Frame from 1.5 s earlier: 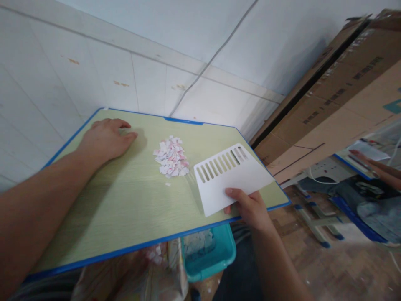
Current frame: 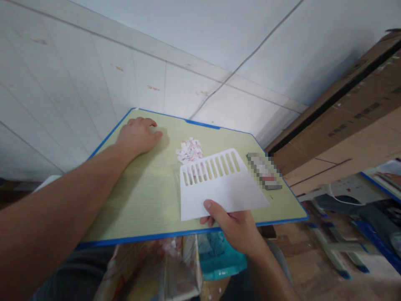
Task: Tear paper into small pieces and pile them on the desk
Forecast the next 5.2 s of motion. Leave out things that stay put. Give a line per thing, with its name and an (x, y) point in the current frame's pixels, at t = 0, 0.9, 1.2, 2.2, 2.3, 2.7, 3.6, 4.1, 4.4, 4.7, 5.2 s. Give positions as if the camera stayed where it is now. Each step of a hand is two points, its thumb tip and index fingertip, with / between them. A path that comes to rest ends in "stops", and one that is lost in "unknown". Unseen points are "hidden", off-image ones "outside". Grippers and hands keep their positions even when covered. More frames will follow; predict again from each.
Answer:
white slotted plastic scraper: (218, 184) (215, 187) (264, 164) (259, 174) (257, 177) (246, 178) (228, 190) (229, 191) (226, 192) (227, 187) (249, 178)
right hand: (204, 200)/(206, 216) (208, 200)/(209, 218) (245, 166)/(244, 173) (242, 178)/(239, 191) (240, 181)/(237, 196) (230, 187)/(228, 208) (216, 205)/(217, 227) (216, 204)/(216, 224) (216, 205)/(214, 224) (214, 202)/(217, 220) (236, 182)/(232, 194)

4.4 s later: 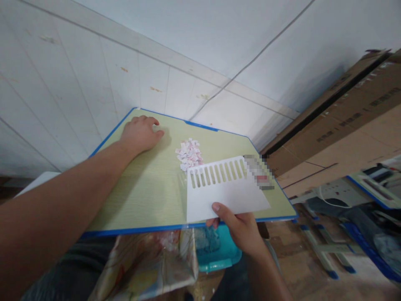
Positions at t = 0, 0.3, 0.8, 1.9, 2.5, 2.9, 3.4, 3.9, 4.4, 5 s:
white slotted plastic scraper: (222, 190) (223, 185) (244, 177) (237, 160) (233, 155) (233, 149) (193, 142) (176, 139) (218, 148) (234, 164)
pile of torn paper scraps: (190, 156) (190, 156) (190, 156) (190, 156) (190, 156) (190, 156) (175, 164) (182, 170) (186, 158) (189, 157)
left hand: (161, 133)/(157, 126) (160, 133)/(157, 126) (156, 128)/(156, 122) (153, 123)/(150, 119) (153, 123)/(151, 120) (152, 126)/(151, 120) (152, 124)/(151, 119) (146, 122)/(147, 118) (149, 123)/(150, 119) (150, 124)/(151, 120)
right hand: (212, 201)/(211, 220) (211, 198)/(213, 216) (232, 181)/(227, 192) (223, 167)/(223, 178) (220, 161)/(218, 171) (223, 158)/(222, 160) (192, 154)/(189, 157) (171, 152)/(170, 156) (206, 158)/(206, 164) (219, 173)/(217, 183)

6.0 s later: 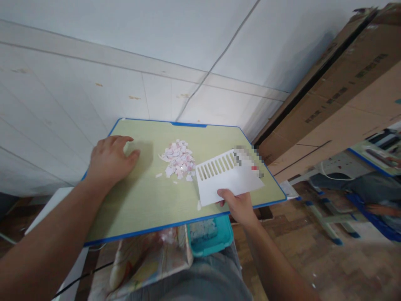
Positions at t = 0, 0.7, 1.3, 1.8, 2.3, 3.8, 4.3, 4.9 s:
white slotted plastic scraper: (226, 176) (223, 181) (237, 173) (220, 159) (179, 154) (218, 181) (227, 173) (222, 166)
left hand: (137, 149)/(132, 139) (137, 148)/(131, 142) (141, 152)/(140, 149) (141, 151)/(142, 151) stops
right hand: (218, 191)/(223, 200) (220, 196)/(223, 198) (228, 184)/(230, 192) (204, 169)/(206, 175) (168, 170)/(168, 170) (214, 195)/(218, 198) (217, 183)/(220, 195) (209, 173)/(209, 186)

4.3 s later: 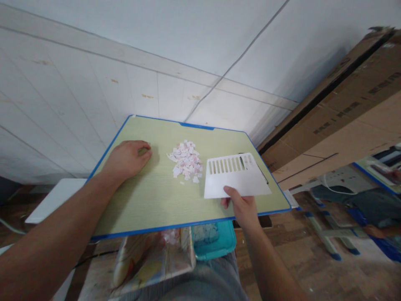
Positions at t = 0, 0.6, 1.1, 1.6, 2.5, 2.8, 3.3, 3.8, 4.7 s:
white slotted plastic scraper: (234, 176) (229, 169) (230, 172) (236, 173) (232, 180) (233, 186) (231, 186) (236, 164) (244, 180)
right hand: (223, 186)/(225, 198) (216, 175)/(215, 188) (218, 178)/(217, 189) (221, 181)/(221, 191) (219, 191)/(223, 203) (223, 197)/(229, 208) (223, 198)/(229, 210) (220, 169)/(221, 177) (228, 184)/(228, 200)

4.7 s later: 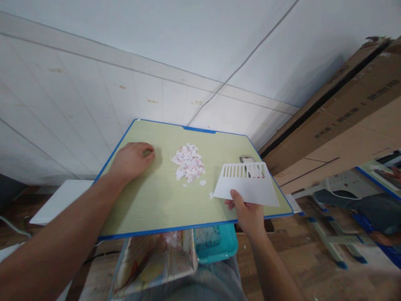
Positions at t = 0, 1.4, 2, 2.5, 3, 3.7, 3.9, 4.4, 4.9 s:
white slotted plastic scraper: (246, 183) (214, 189) (223, 199) (222, 197) (214, 195) (236, 191) (229, 186) (226, 186) (240, 192)
right hand: (230, 187)/(230, 203) (200, 201)/(204, 224) (207, 211)/(211, 229) (207, 206)/(207, 224) (200, 209)/(199, 226) (224, 203)/(227, 214) (216, 198)/(220, 213) (212, 199)/(217, 210) (228, 203)/(232, 214)

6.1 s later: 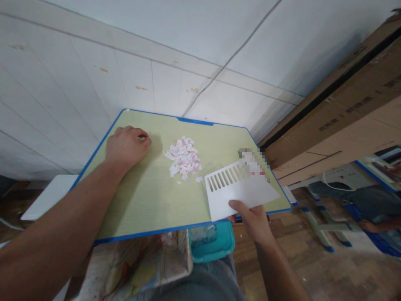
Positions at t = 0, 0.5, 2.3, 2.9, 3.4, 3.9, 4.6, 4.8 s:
white slotted plastic scraper: (237, 189) (239, 167) (215, 143) (205, 142) (226, 166) (181, 146) (191, 149) (189, 135)
pile of torn paper scraps: (184, 157) (184, 157) (172, 165) (177, 169) (178, 164) (180, 176) (187, 172) (189, 167)
left hand: (146, 138)/(146, 139) (146, 137)/(145, 137) (154, 154)/(152, 139) (180, 155)/(182, 151) (159, 184)/(149, 160) (143, 130)/(142, 126) (144, 142)/(142, 135) (142, 144)/(142, 136)
right hand: (226, 200)/(234, 212) (222, 174)/(222, 185) (211, 154)/(211, 155) (200, 155)/(197, 157) (216, 176)/(216, 183) (174, 161)/(172, 167) (187, 165)/(188, 169) (183, 146)/(181, 151)

